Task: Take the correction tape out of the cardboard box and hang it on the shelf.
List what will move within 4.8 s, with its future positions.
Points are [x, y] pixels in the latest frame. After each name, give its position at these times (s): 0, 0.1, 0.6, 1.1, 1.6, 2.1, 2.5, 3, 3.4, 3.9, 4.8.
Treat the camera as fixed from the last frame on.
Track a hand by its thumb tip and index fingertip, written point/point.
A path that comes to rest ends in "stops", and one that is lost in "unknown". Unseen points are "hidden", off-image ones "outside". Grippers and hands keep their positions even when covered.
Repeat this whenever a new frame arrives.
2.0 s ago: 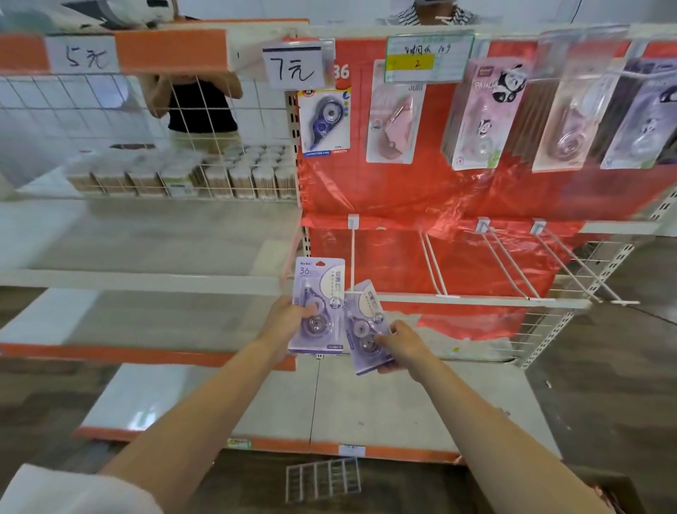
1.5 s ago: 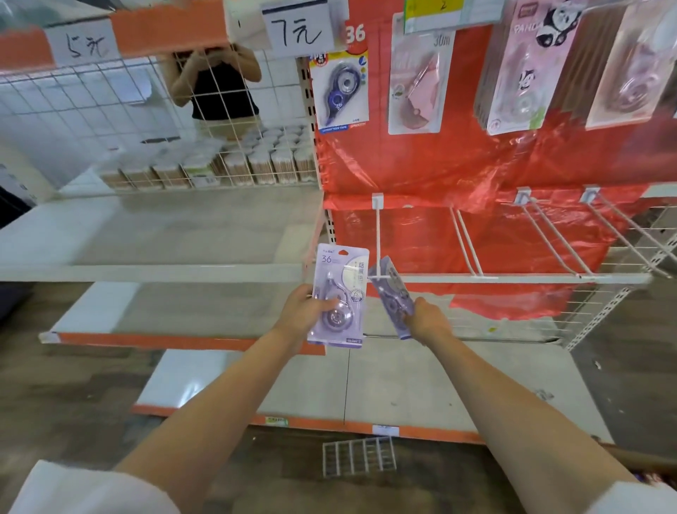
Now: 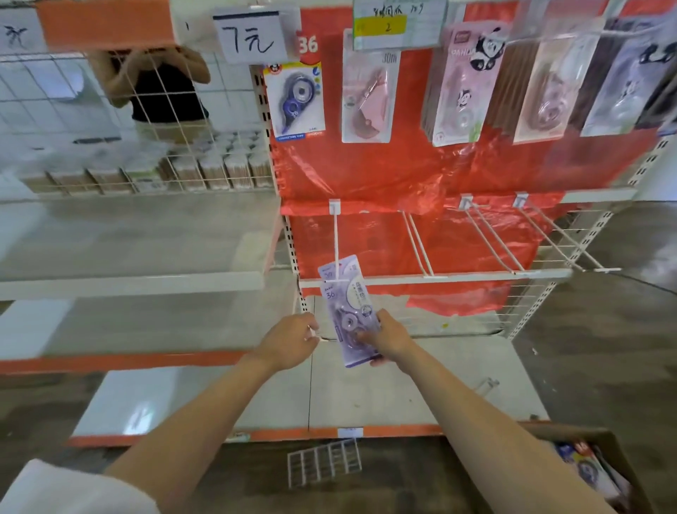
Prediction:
purple correction tape pack: [353, 319] [351, 317] [341, 283] [337, 257] stops
left hand: [314, 333]/[314, 325] [321, 332]/[321, 325] [324, 328]/[323, 319] [342, 330]/[340, 323] [418, 356]/[417, 346] [578, 403]/[571, 393] [646, 430]/[636, 425] [605, 453]/[598, 449] [542, 475]/[536, 472] [535, 502]/[525, 490] [636, 444]/[627, 433]
right hand: [356, 333]/[365, 322] [360, 330]/[370, 323] [353, 294]/[360, 301] [364, 295]/[370, 289] [459, 348]/[459, 335] [632, 429]/[629, 416] outside outside/[673, 490] [597, 500]/[598, 496] [589, 503]/[591, 494] [646, 440]/[638, 451]

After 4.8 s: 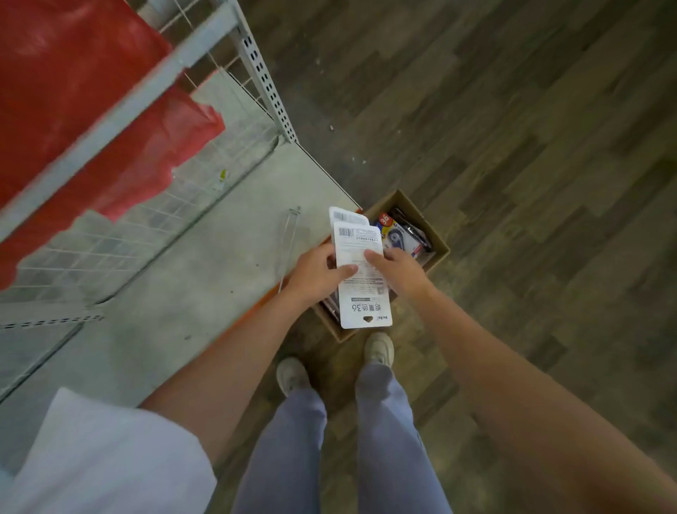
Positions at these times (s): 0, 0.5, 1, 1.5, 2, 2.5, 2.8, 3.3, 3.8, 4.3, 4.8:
purple correction tape pack: [362, 277] [268, 302] outside hidden hidden hidden hidden hidden hidden outside outside
purple correction tape pack: [345, 225] [218, 257] outside hidden hidden hidden hidden hidden hidden outside outside
left hand: [355, 265]/[351, 249] [244, 269]/[227, 251] outside unknown
right hand: [364, 250]/[369, 258] [271, 278]/[290, 275] outside unknown

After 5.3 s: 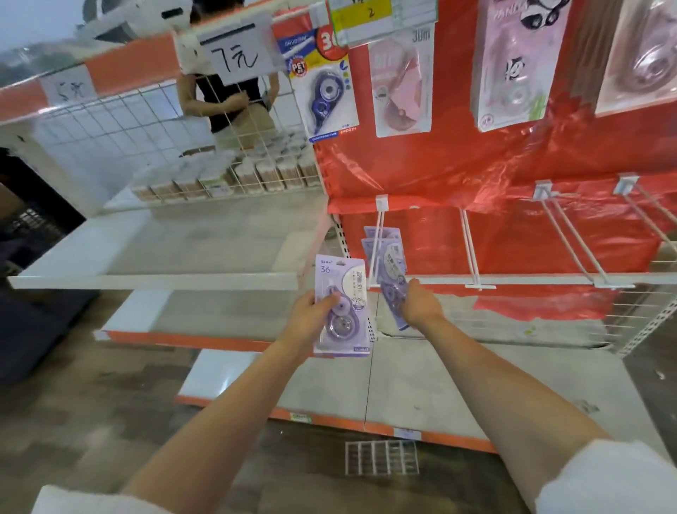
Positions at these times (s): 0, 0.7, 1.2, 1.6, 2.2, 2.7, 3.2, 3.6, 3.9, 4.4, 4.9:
purple correction tape pack: [394, 286] [378, 258] [378, 258] [378, 258] hidden hidden hidden hidden hidden hidden hidden
purple correction tape pack: [342, 305] [415, 294] [409, 324] [389, 318] [387, 259] [384, 264] stops
left hand: [340, 301]/[346, 295] [410, 285]/[405, 282] [382, 344]/[377, 334] [361, 337]/[360, 323] [357, 334]/[356, 319] [432, 322]/[433, 311] outside/[669, 407] outside outside outside [634, 510]/[620, 493]
right hand: [398, 296]/[410, 291] [411, 318]/[415, 309] [403, 346]/[412, 332] [392, 333]/[405, 323] [399, 282]/[410, 277] [456, 276]/[458, 261] outside outside outside outside outside

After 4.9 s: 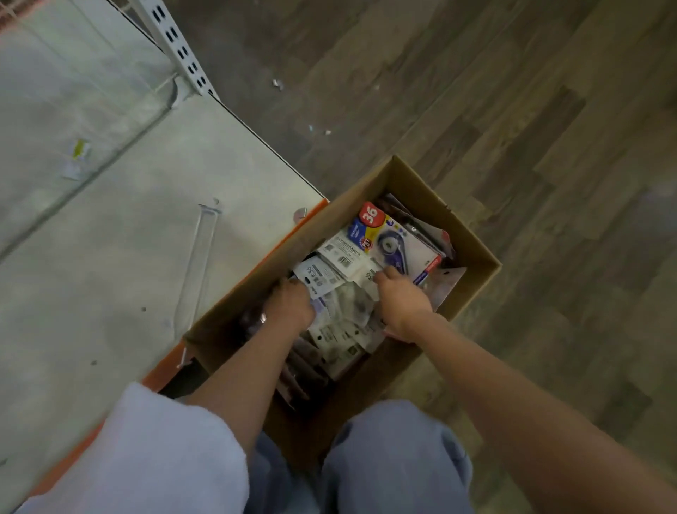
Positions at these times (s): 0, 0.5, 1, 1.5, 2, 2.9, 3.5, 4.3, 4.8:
purple correction tape pack: [284, 315] [307, 312] [294, 307] [3, 371] hidden hidden hidden hidden hidden
left hand: [310, 299]/[295, 288] [312, 314]/[306, 293] [287, 312]/[267, 303] unknown
right hand: [383, 301]/[376, 276] [386, 303]/[380, 285] [383, 332]/[370, 322] unknown

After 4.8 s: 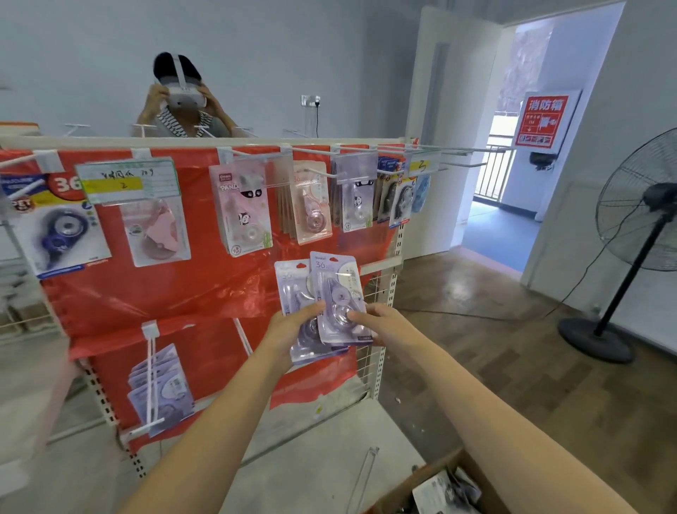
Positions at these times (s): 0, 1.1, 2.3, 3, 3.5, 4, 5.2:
purple correction tape pack: [303, 312] [106, 438] [112, 471] [211, 405] [188, 461] [177, 449] [165, 406]
purple correction tape pack: [340, 299] [211, 416] [178, 412] [152, 404] [152, 404] [152, 404] hidden
left hand: [327, 309]/[325, 302] [128, 430]/[118, 421] [124, 476]/[125, 457] [214, 407]/[208, 394] [161, 476]/[162, 477] [136, 490]/[137, 486] [182, 461]/[179, 450]
right hand: [340, 312]/[345, 311] [218, 436]/[215, 423] [208, 435]/[213, 428] [218, 427]/[213, 415] [197, 475]/[202, 453] [186, 473]/[191, 454] [207, 413]/[203, 400]

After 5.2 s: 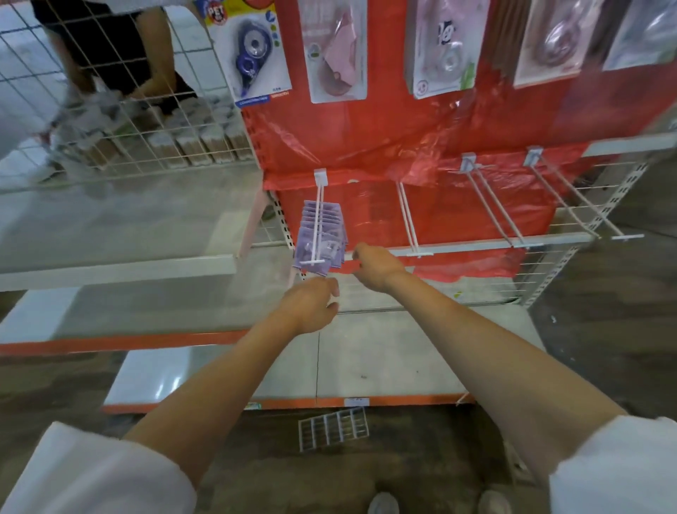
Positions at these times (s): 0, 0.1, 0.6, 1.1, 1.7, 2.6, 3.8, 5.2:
blue and white correction tape pack: hidden hidden [559, 418] [559, 418] [559, 418] [563, 417] [602, 419] [573, 255]
blue and white correction tape pack: hidden hidden hidden hidden outside [601, 422] [641, 428] outside
left hand: [335, 298]/[334, 288] [356, 298]/[356, 287] [500, 335]/[498, 325] [653, 397]/[642, 387] [676, 427]/[663, 424] [551, 420]/[544, 421] [619, 372]/[617, 401] [605, 235]/[603, 229]
right hand: [359, 266]/[357, 254] [378, 268]/[370, 256] [555, 325]/[545, 309] outside outside [591, 435]/[604, 432] [645, 389]/[613, 406] outside

